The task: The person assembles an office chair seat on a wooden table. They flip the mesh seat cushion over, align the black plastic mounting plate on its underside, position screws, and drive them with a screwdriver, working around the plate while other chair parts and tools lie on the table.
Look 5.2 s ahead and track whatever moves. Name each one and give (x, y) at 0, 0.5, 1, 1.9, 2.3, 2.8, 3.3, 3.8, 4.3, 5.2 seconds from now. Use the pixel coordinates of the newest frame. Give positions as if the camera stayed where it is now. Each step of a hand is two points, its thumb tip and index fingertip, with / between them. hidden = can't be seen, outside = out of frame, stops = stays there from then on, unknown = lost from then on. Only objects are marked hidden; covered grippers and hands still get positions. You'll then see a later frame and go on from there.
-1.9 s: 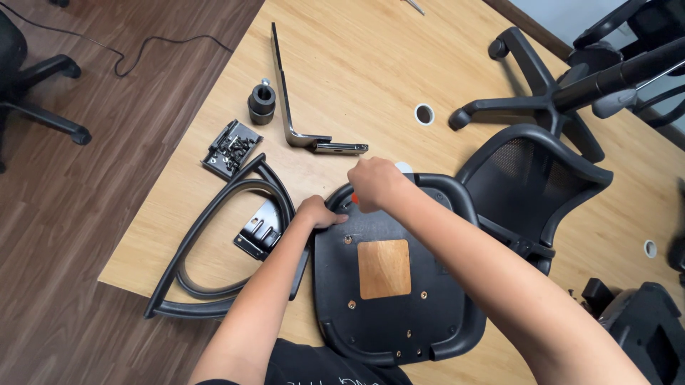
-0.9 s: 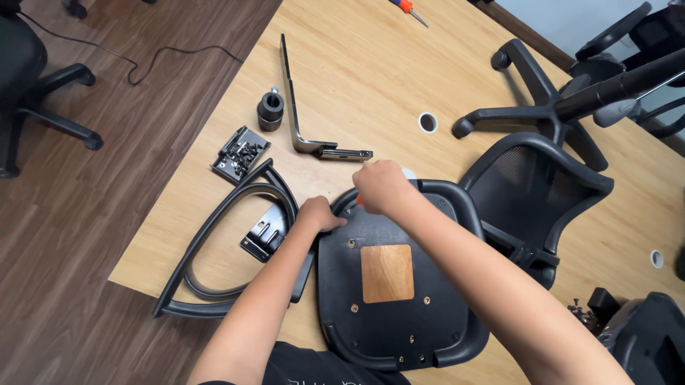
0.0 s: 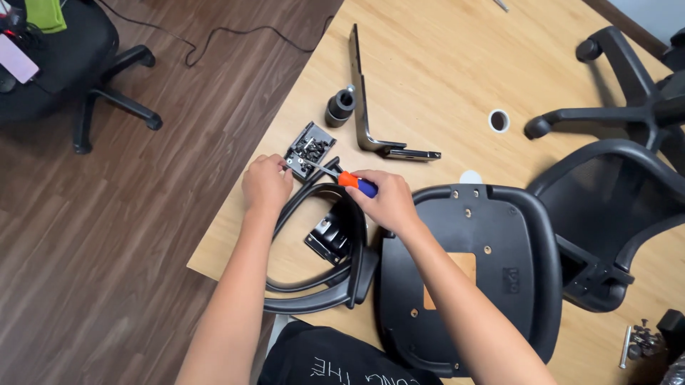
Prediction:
orange and blue screwdriver: (350, 181) (348, 164) (400, 155) (517, 217) (460, 196) (412, 174) (484, 186) (552, 213) (559, 191) (545, 179)
black chair seat: (467, 281) (467, 281) (467, 281) (467, 281) (467, 281) (467, 281) (467, 281) (467, 281) (467, 281) (457, 267)
small metal screw: hidden (288, 160) (364, 151) (482, 243) (428, 225) (373, 203) (461, 198) (521, 225) (548, 210) (518, 196)
left hand: (289, 171)/(284, 165) (291, 160)/(287, 158) (360, 150)/(362, 147) (472, 238)/(473, 235) (424, 222)/(423, 217) (373, 200)/(370, 198) (456, 197)/(456, 193) (513, 223)/(513, 220) (557, 221)/(561, 208) (516, 199)/(518, 193)
right hand: (349, 189)/(355, 174) (347, 172)/(353, 158) (393, 165)/(394, 160) (498, 243)/(500, 226) (445, 218)/(446, 203) (395, 196)/(403, 183) (469, 209)/(471, 189) (534, 232)/(534, 216) (545, 212)/(544, 199) (534, 191)/(546, 191)

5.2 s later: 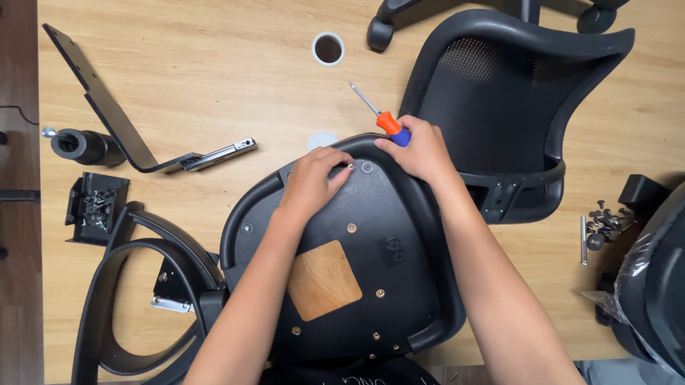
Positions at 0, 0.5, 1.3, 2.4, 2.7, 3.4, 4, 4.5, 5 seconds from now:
orange and blue screwdriver: (385, 121) (394, 120) (388, 123) (382, 123) (382, 122) (382, 123) (403, 132) (389, 142) (380, 148)
left hand: (350, 171)/(350, 162) (351, 167)/(348, 156) (354, 181)/(354, 172) (366, 177)/(358, 170) (364, 179)/(359, 168) (364, 175)/(361, 167) stops
right hand: (377, 143)/(396, 133) (374, 148)/(398, 143) (372, 156)/(397, 148) (368, 157)/(392, 152) (368, 157)/(392, 152) (367, 154)/(392, 151) (416, 156)/(419, 124) (381, 147)/(395, 116) (367, 160)/(380, 128)

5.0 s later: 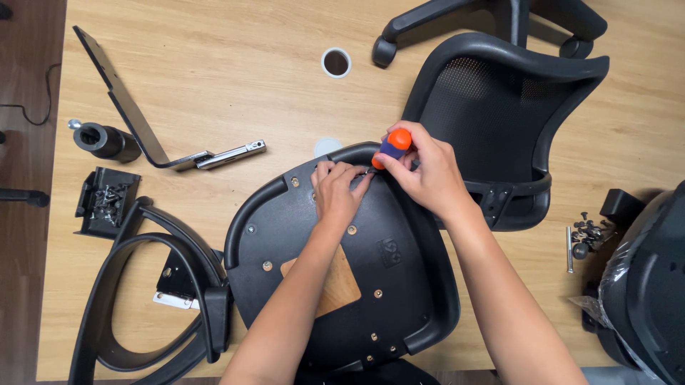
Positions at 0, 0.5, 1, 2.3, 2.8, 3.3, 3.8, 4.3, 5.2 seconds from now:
orange and blue screwdriver: (390, 150) (378, 157) (386, 161) (387, 154) (381, 150) (377, 154) (384, 155) (379, 161) (373, 158)
right hand: (377, 159)/(391, 132) (374, 170)/(369, 141) (362, 162)/(396, 154) (366, 159)/(383, 141) (381, 167)/(379, 143) (376, 166)/(369, 141) (370, 155)/(400, 150) (381, 177)/(365, 154) (375, 172)/(369, 145)

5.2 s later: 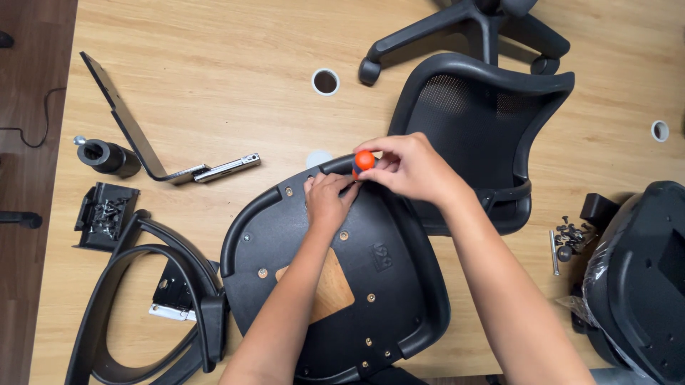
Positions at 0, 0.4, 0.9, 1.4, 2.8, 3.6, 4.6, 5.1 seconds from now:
right hand: (364, 177)/(358, 152) (352, 158)/(370, 141) (360, 179)/(361, 154) (348, 175)/(349, 156) (351, 165)/(369, 150) (356, 173)/(358, 149) (355, 172)/(361, 148) (351, 170)/(350, 151)

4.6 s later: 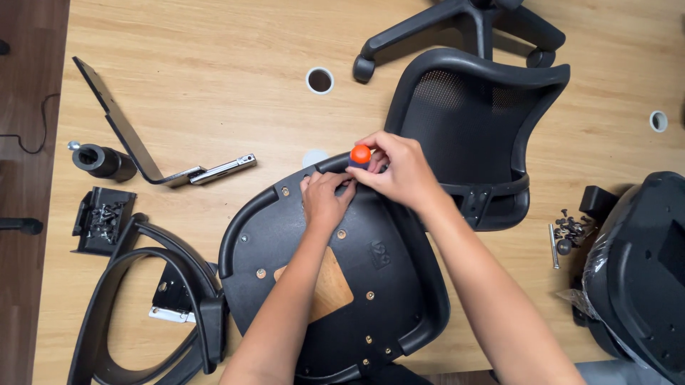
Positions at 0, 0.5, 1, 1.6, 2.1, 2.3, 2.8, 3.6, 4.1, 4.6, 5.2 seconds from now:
right hand: (353, 171)/(359, 147) (350, 169)/(348, 151) (352, 170)/(360, 146) (360, 179)/(348, 160) (344, 155)/(374, 149) (342, 169)/(345, 148) (353, 167)/(363, 144) (355, 175)/(345, 149) (338, 171)/(362, 153) (358, 161)/(375, 141) (361, 166)/(369, 138)

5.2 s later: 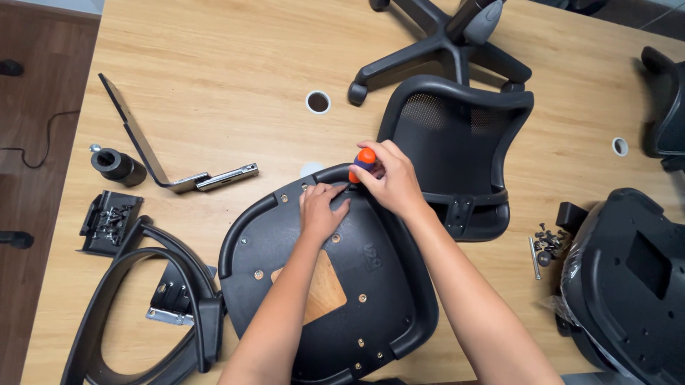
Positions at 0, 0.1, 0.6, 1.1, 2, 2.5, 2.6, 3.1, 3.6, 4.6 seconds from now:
orange and blue screwdriver: (362, 164) (359, 164) (353, 164) (350, 163) (363, 208) (357, 259) (348, 271) (331, 328) (378, 345) (352, 274)
black chair seat: (329, 271) (329, 271) (329, 271) (329, 271) (327, 275) (326, 268) (329, 265) (318, 279) (318, 254) (311, 217)
left hand: (349, 202)/(344, 187) (349, 202)/(344, 187) (349, 203)/(345, 186) (348, 203)/(344, 186) (346, 341)/(329, 261) (341, 355)/(320, 289) (341, 382)/(324, 300) outside/(318, 316) (289, 367)/(316, 289) (277, 299)/(305, 246)
right hand: (354, 169)/(360, 144) (351, 172)/(356, 143) (340, 176)/(354, 158) (335, 162)/(359, 157) (349, 209)/(369, 196) (343, 264)/(359, 243) (332, 278)/(348, 256) (318, 339)/(331, 314) (363, 361)/(375, 335) (336, 282)/(351, 259)

